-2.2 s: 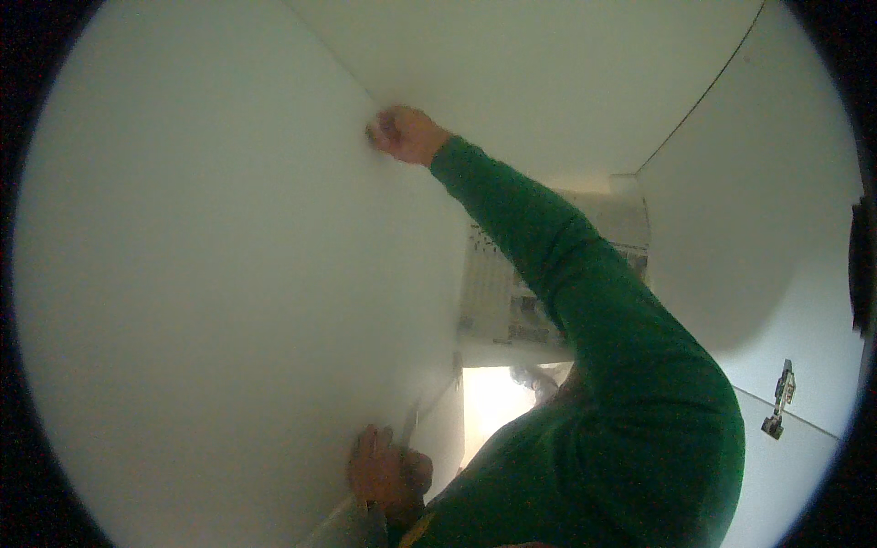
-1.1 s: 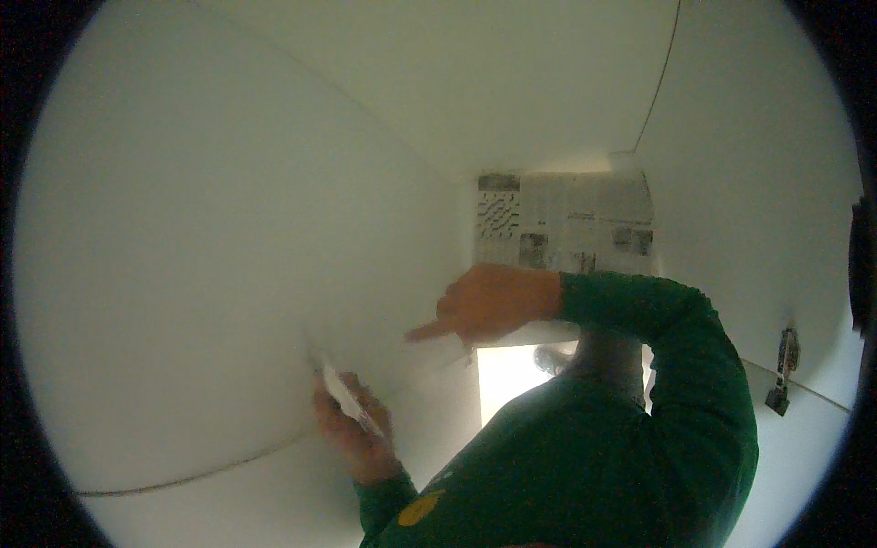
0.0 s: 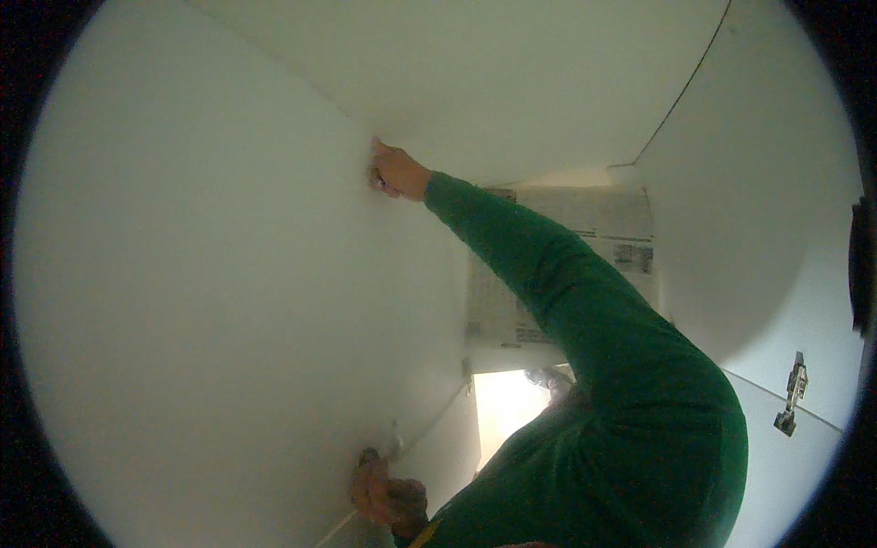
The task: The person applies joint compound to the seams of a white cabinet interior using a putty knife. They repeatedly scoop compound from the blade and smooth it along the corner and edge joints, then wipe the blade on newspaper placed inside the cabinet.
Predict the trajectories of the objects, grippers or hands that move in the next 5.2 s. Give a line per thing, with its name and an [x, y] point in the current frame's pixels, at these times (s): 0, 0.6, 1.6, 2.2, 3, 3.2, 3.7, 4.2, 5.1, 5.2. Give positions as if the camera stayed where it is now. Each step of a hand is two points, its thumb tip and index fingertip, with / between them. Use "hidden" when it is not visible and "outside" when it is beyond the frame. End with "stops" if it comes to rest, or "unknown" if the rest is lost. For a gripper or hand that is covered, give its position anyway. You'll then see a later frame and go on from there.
flat metal putty knife blade: [392, 445] [373, 446] [372, 450] [399, 446] [404, 419] [410, 420] [396, 387] [392, 388] [373, 447] [372, 449]
left hand: [386, 478]/[379, 463] [356, 474]/[337, 454] [370, 486]/[341, 471] [393, 469]/[385, 455] [353, 438]/[342, 414] [363, 433]/[342, 407] [372, 416]/[343, 399] [364, 423]/[352, 405] [371, 467]/[356, 446] [373, 469]/[358, 447]
right hand: [370, 153]/[369, 168] [301, 144]/[292, 101] [441, 194]/[438, 198] [391, 131]/[391, 136] [466, 378]/[412, 346] [472, 398]/[409, 382] [495, 407]/[441, 373] [492, 432]/[446, 390] [378, 125]/[372, 130] [371, 122]/[364, 128]

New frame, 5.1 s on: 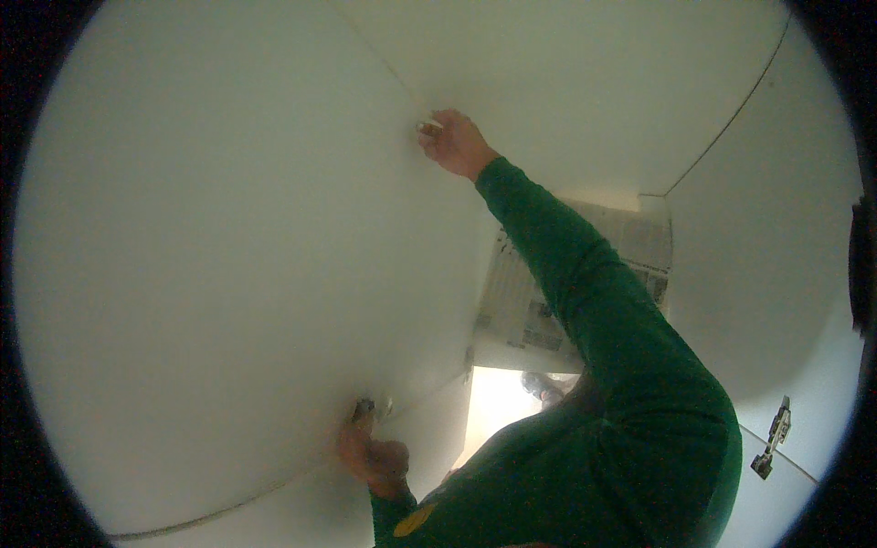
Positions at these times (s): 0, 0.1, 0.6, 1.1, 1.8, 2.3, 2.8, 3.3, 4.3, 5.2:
flat metal putty knife blade: [381, 410] [380, 411] [396, 414] [396, 414] [384, 402] [439, 390] [434, 382] [389, 423] [412, 420] [411, 404]
left hand: [375, 430]/[364, 407] [378, 431]/[367, 408] [392, 437]/[384, 412] [392, 436]/[387, 412] [362, 424]/[341, 400] [398, 384]/[379, 353] [387, 365]/[396, 345] [366, 452]/[359, 431] [415, 459]/[409, 421] [408, 435]/[400, 413]
right hand: [439, 113]/[432, 117] [433, 109]/[425, 113] [402, 58]/[387, 65] [442, 116]/[433, 121] [442, 164]/[412, 117] [515, 401]/[452, 355] [521, 401]/[464, 368] [501, 233]/[482, 234] [386, 43]/[364, 61] [414, 66]/[399, 79]

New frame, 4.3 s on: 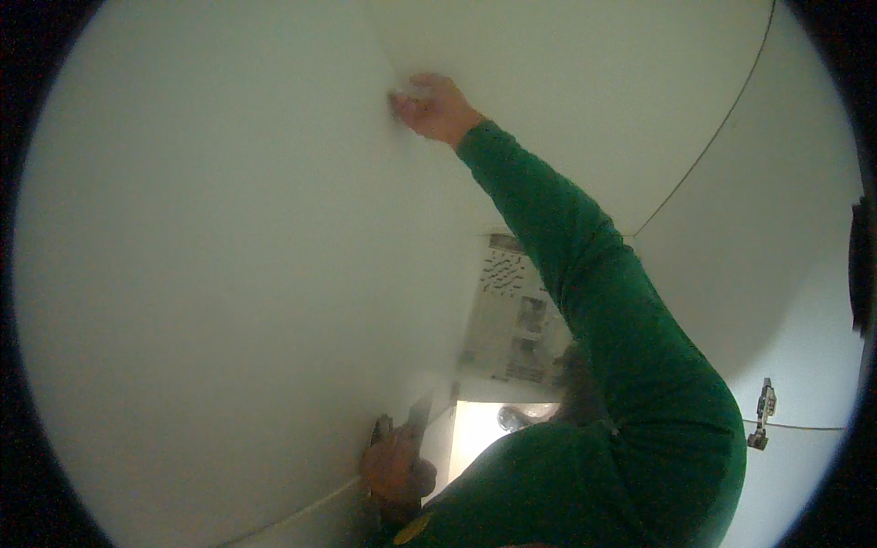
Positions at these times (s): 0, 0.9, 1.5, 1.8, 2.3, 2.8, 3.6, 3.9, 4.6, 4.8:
flat metal putty knife blade: [417, 422] [413, 409] [421, 405] [402, 408] [435, 400] [392, 428] [422, 431] [404, 407] [446, 406] [395, 415]
left hand: [419, 462]/[414, 423] [409, 440]/[403, 417] [417, 435]/[414, 407] [378, 429]/[373, 409] [409, 393]/[421, 371] [377, 461]/[365, 447] [414, 451]/[418, 427] [402, 434]/[390, 414] [428, 406]/[437, 391] [363, 422]/[361, 398]
right hand: [418, 78]/[397, 91] [433, 104]/[418, 113] outside [454, 215]/[414, 146] [534, 389]/[476, 380] [453, 178]/[451, 178] [405, 95]/[413, 99] [397, 0]/outside [515, 379]/[465, 375] [522, 344]/[478, 343]

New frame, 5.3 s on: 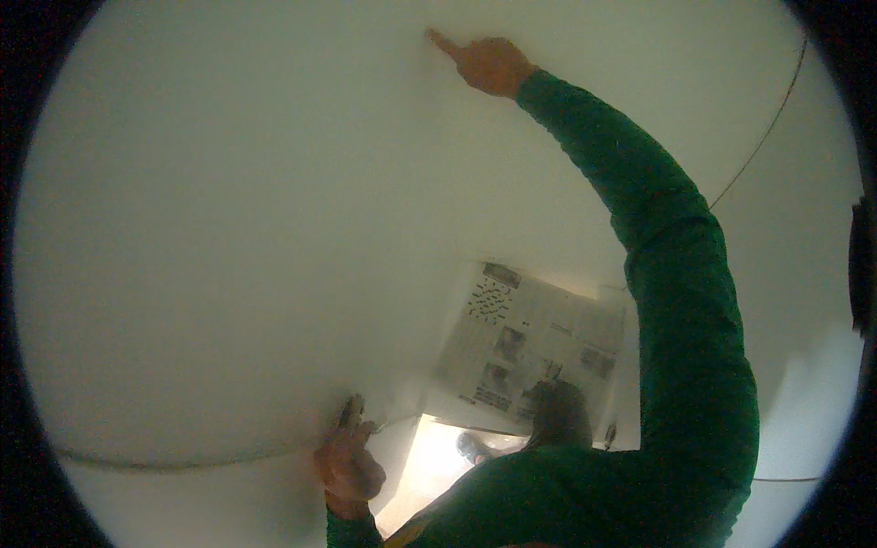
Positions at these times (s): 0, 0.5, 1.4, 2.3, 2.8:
flat metal putty knife blade: [370, 426] [384, 436] [411, 392] [400, 399] [398, 398]
left hand: [361, 440]/[364, 425] [363, 462]/[371, 440] [386, 375]/[398, 369] [378, 425]/[383, 412] [378, 424]/[381, 412]
right hand: [472, 62]/[439, 30] [482, 110]/[454, 82] [468, 363]/[429, 353] [480, 97]/[450, 73] [489, 161]/[464, 142]

